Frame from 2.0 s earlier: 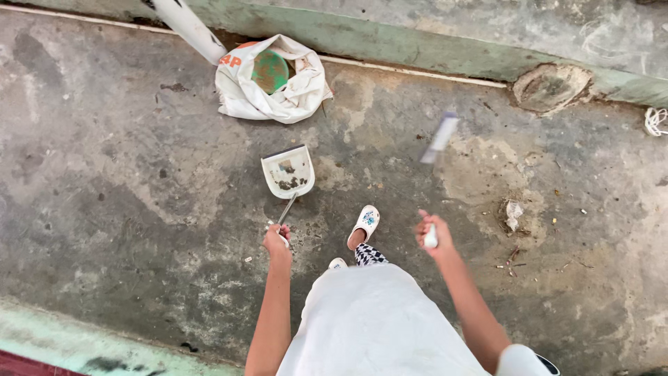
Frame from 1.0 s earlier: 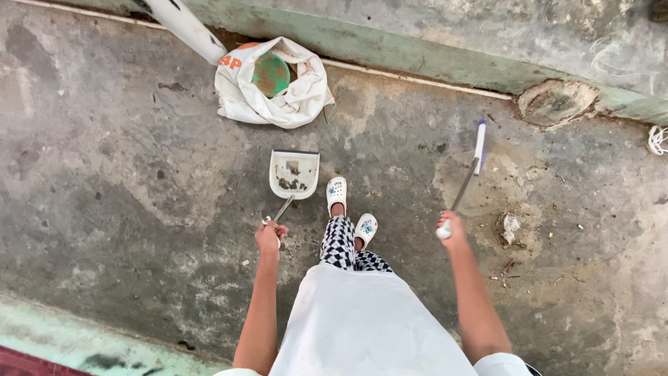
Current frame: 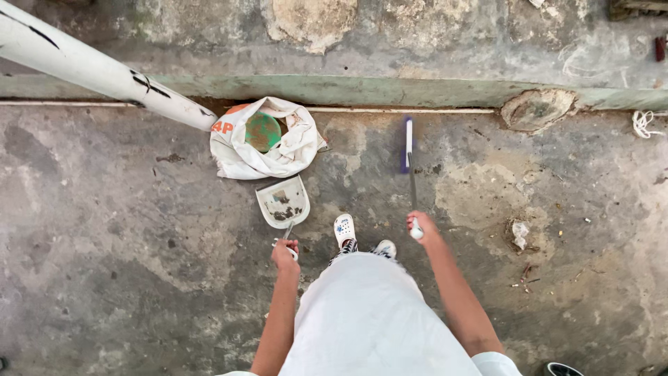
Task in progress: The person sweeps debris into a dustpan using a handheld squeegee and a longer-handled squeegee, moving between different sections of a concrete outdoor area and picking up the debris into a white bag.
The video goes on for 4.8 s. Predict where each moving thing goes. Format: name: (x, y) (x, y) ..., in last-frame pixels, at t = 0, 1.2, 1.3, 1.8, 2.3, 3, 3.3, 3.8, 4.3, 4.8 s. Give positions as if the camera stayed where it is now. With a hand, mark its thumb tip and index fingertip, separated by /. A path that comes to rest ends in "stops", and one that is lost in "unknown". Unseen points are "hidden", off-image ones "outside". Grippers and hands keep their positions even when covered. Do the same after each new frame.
white long-handled dustpan: (283, 204) (316, 185) (326, 178) (357, 165) (351, 165) (361, 151) (361, 152) (357, 158) (359, 152) (357, 148)
purple and white broom: (408, 146) (381, 123) (390, 115) (416, 115) (431, 122) (446, 134) (473, 120) (349, 75) (575, 128) (414, 85)
left hand: (285, 236)/(288, 238) (295, 225)/(296, 229) (302, 222)/(306, 225) (325, 202)/(327, 206) (330, 196)/(329, 202) (334, 188)/(339, 191) (339, 179)/(342, 182) (339, 182)/(340, 187) (335, 180)/(335, 184) (336, 186)/(336, 188)
right hand: (405, 209)/(409, 212) (368, 171)/(372, 176) (366, 174)/(370, 178) (407, 174)/(409, 178) (436, 171)/(440, 177) (460, 184)/(465, 190) (460, 192)/(466, 196) (408, 158)/(415, 163) (523, 187)/(527, 195) (458, 211)/(465, 220)

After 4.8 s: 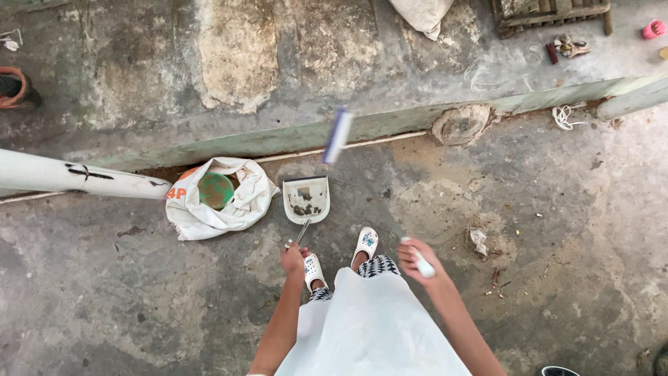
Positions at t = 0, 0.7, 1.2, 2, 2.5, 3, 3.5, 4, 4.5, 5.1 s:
white long-handled dustpan: (306, 200) (307, 200) (298, 202) (314, 196) (336, 179) (346, 182) (353, 185) (357, 178) (360, 185) (377, 193)
purple and white broom: (337, 137) (497, 143) (345, 171) (401, 151) (422, 146) (436, 161) (471, 165) (465, 165) (454, 166) (513, 199)
left hand: (293, 239)/(294, 240) (285, 242)/(288, 244) (297, 242)/(302, 243) (301, 242)/(304, 247) (300, 217)/(303, 220) (310, 210)/(314, 215) (319, 212)/(321, 218) (313, 212)/(313, 215) (311, 208)/(313, 215) (315, 213)/(314, 216)
right hand: (405, 241)/(413, 248) (458, 195)/(464, 201) (390, 232)/(393, 237) (416, 216)/(420, 225) (422, 192)/(425, 200) (450, 213)/(455, 223) (440, 233)/(440, 239) (476, 215)/(479, 219) (437, 256)/(430, 248) (463, 247)/(468, 247)

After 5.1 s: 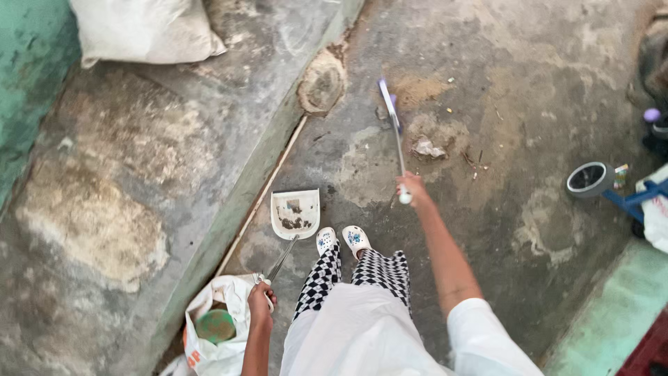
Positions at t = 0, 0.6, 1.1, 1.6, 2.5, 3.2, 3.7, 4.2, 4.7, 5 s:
white long-handled dustpan: (295, 214) (299, 194) (332, 194) (377, 159) (443, 103) (473, 77) (464, 66) (460, 59) (456, 65) (449, 60)
purple and white broom: (389, 104) (376, 190) (407, 165) (470, 133) (507, 174) (567, 193) (540, 121) (588, 122) (547, 203) (568, 84)
left hand: (267, 283)/(268, 285) (256, 258)/(258, 260) (287, 255)/(288, 254) (327, 218)/(328, 222) (392, 120)/(390, 122) (431, 85)/(427, 93) (426, 84)/(421, 89) (423, 69)/(418, 75) (423, 90)/(413, 91) (417, 97)/(407, 94)
right hand: (396, 176)/(400, 172) (409, 239)/(407, 242) (435, 282)/(435, 285) (434, 217)/(439, 210) (479, 180)/(478, 179) (507, 239)/(499, 234) (513, 142)/(509, 143) (524, 207)/(514, 213) (504, 188)/(503, 188) (524, 148)/(523, 148)

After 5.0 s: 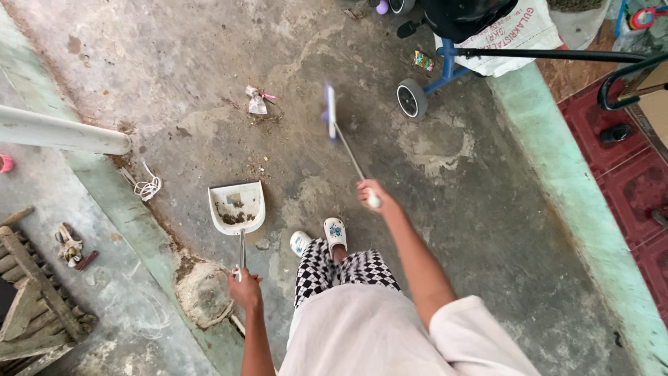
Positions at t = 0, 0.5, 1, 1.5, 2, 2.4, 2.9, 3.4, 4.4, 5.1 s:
white long-handled dustpan: (237, 208) (254, 199) (248, 202) (250, 209) (238, 204) (240, 186) (277, 158) (294, 147) (285, 140) (273, 142)
purple and white broom: (331, 113) (440, 177) (304, 93) (385, 180) (248, 104) (382, 116) (508, 131) (476, 91) (392, 74) (308, 53)
left hand: (244, 266)/(239, 265) (262, 254)/(256, 254) (244, 266)/(242, 264) (245, 260)/(244, 259) (220, 257)/(224, 260) (231, 247)/(235, 249) (253, 230)/(260, 230) (263, 216)/(271, 217) (273, 196)/(282, 201) (278, 196)/(286, 201)
right hand: (359, 185)/(358, 185) (413, 238)/(415, 241) (353, 185)/(349, 183) (358, 239)/(359, 228) (327, 206)/(328, 205) (431, 241)/(437, 227) (483, 175)/(486, 178) (492, 197)/(501, 190) (423, 185)/(423, 184) (378, 148)/(374, 149)

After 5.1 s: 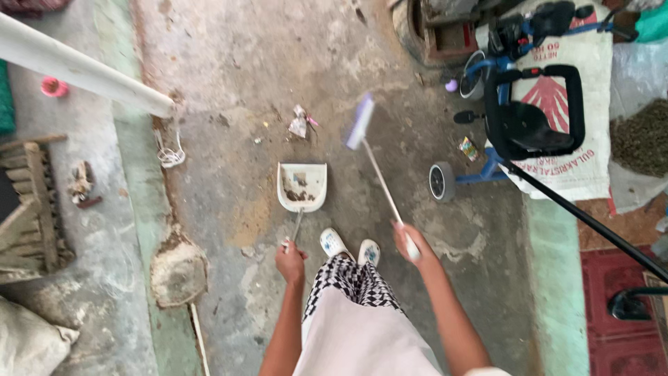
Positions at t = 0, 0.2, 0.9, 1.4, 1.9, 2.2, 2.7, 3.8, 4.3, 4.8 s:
white long-handled dustpan: (302, 187) (305, 184) (279, 156) (275, 154) (280, 154) (286, 157) (283, 157) (287, 159) (288, 162) (283, 160)
purple and white broom: (361, 122) (408, 155) (363, 86) (425, 114) (438, 104) (416, 108) (440, 107) (369, 66) (354, 96) (408, 93)
left hand: (290, 240)/(296, 247) (294, 234)/(298, 240) (244, 203)/(253, 209) (235, 205)/(244, 211) (241, 205)/(248, 211) (248, 209)/(255, 215) (245, 210)/(253, 216) (253, 212)/(260, 217) (255, 216)/(263, 221) (248, 219)/(257, 225)
right hand: (398, 224)/(394, 224) (393, 239)/(394, 240) (420, 192)/(418, 191) (418, 186)/(420, 188) (456, 191)/(456, 196) (413, 174)/(418, 174) (448, 187)/(453, 190) (429, 165)/(426, 162) (387, 148)/(393, 149) (407, 132)/(410, 135)

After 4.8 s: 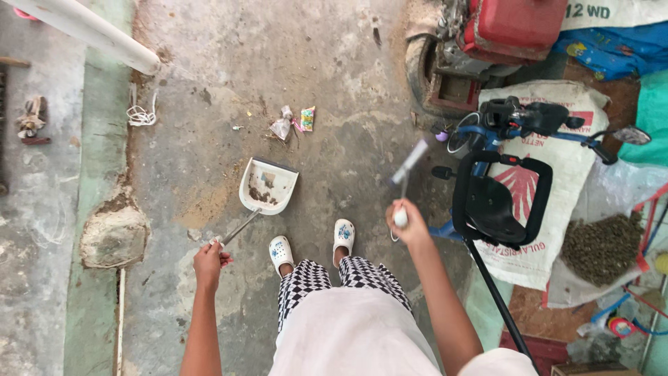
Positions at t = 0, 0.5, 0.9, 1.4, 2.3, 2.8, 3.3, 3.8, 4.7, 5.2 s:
white long-handled dustpan: (268, 187) (263, 187) (267, 190) (270, 194) (266, 201) (261, 206) (258, 213) (251, 210) (206, 295) (201, 306)
purple and white broom: (409, 163) (389, 119) (420, 144) (443, 161) (367, 101) (376, 160) (305, 87) (363, 174) (294, 166) (221, 148)
left hand: (216, 240)/(224, 247) (217, 249)/(223, 251) (221, 251)/(228, 252) (226, 257)/(232, 256) (224, 262)/(230, 262) (233, 268)/(235, 267) (242, 277)/(241, 273) (254, 286)/(258, 283) (230, 352)/(233, 347) (229, 359)/(233, 355)
right hand: (396, 200)/(398, 204) (392, 178)/(396, 181) (404, 215)/(407, 219) (392, 185)/(395, 185) (399, 148)/(402, 150) (371, 184)/(375, 186) (356, 185)/(357, 185) (357, 227)/(363, 232) (316, 239)/(321, 239) (291, 214)/(295, 214)

